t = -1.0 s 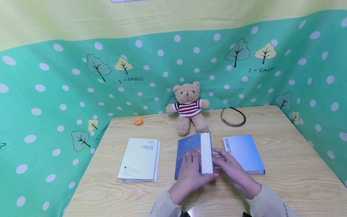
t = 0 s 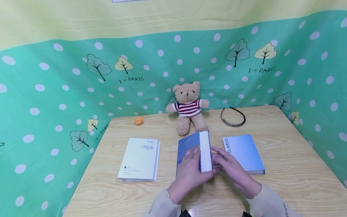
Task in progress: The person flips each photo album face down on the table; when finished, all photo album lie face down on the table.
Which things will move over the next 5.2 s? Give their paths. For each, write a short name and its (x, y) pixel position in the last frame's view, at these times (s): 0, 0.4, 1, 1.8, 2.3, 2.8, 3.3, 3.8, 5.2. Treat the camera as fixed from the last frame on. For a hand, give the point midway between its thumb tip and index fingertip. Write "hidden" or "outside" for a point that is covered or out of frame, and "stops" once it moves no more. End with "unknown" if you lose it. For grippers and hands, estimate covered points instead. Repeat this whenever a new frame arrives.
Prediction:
dark blue photo album: (195, 154) (195, 154) (196, 152) (197, 151) (199, 151) stops
left hand: (206, 160) (206, 159) (205, 158) (204, 155) (199, 154) (200, 153) (195, 152) stops
right hand: (211, 152) (211, 151) (209, 154) (207, 158) (204, 158) (205, 161) stops

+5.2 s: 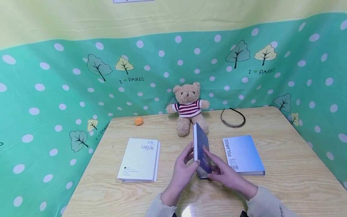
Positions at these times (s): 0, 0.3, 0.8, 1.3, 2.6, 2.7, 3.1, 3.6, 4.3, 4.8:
dark blue photo album: (202, 151) (202, 151) (201, 150) (201, 151) (200, 149) (200, 149) (200, 150) (198, 151) (197, 152) (195, 153)

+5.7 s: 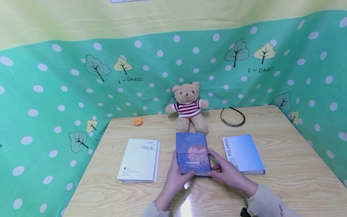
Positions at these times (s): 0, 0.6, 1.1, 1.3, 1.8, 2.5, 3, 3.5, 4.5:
left hand: (185, 161) (184, 163) (184, 164) (183, 164) (183, 167) (180, 167) (173, 164) (167, 163) (155, 162)
right hand: (206, 161) (206, 162) (206, 162) (206, 162) (207, 162) (206, 161) (204, 159) (200, 158) (187, 159)

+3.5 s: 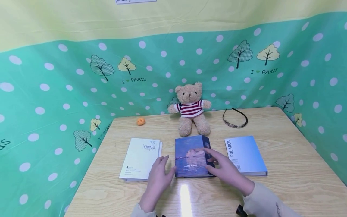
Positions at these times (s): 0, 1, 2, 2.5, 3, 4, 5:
left hand: (169, 163) (157, 161) (144, 162) (139, 162) (135, 163) (135, 167) (136, 168)
right hand: (202, 158) (189, 159) (179, 161) (175, 161) (169, 163) (157, 172) (157, 168)

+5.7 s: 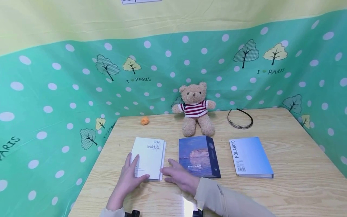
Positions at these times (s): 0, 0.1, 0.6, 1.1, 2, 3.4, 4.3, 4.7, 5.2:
right hand: (163, 168) (163, 168) (162, 169) (161, 172) (161, 169) (163, 163) (164, 159) (161, 159) (158, 157)

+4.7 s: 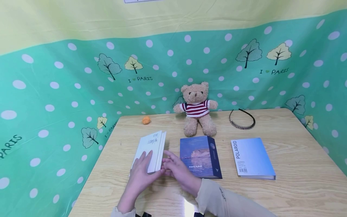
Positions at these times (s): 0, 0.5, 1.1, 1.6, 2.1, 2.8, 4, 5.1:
left hand: (155, 161) (153, 159) (150, 156) (149, 157) (144, 156) (134, 155) (135, 160) (141, 165)
right hand: (162, 159) (159, 157) (153, 163) (153, 166) (154, 168) (155, 169) (160, 165) (160, 166)

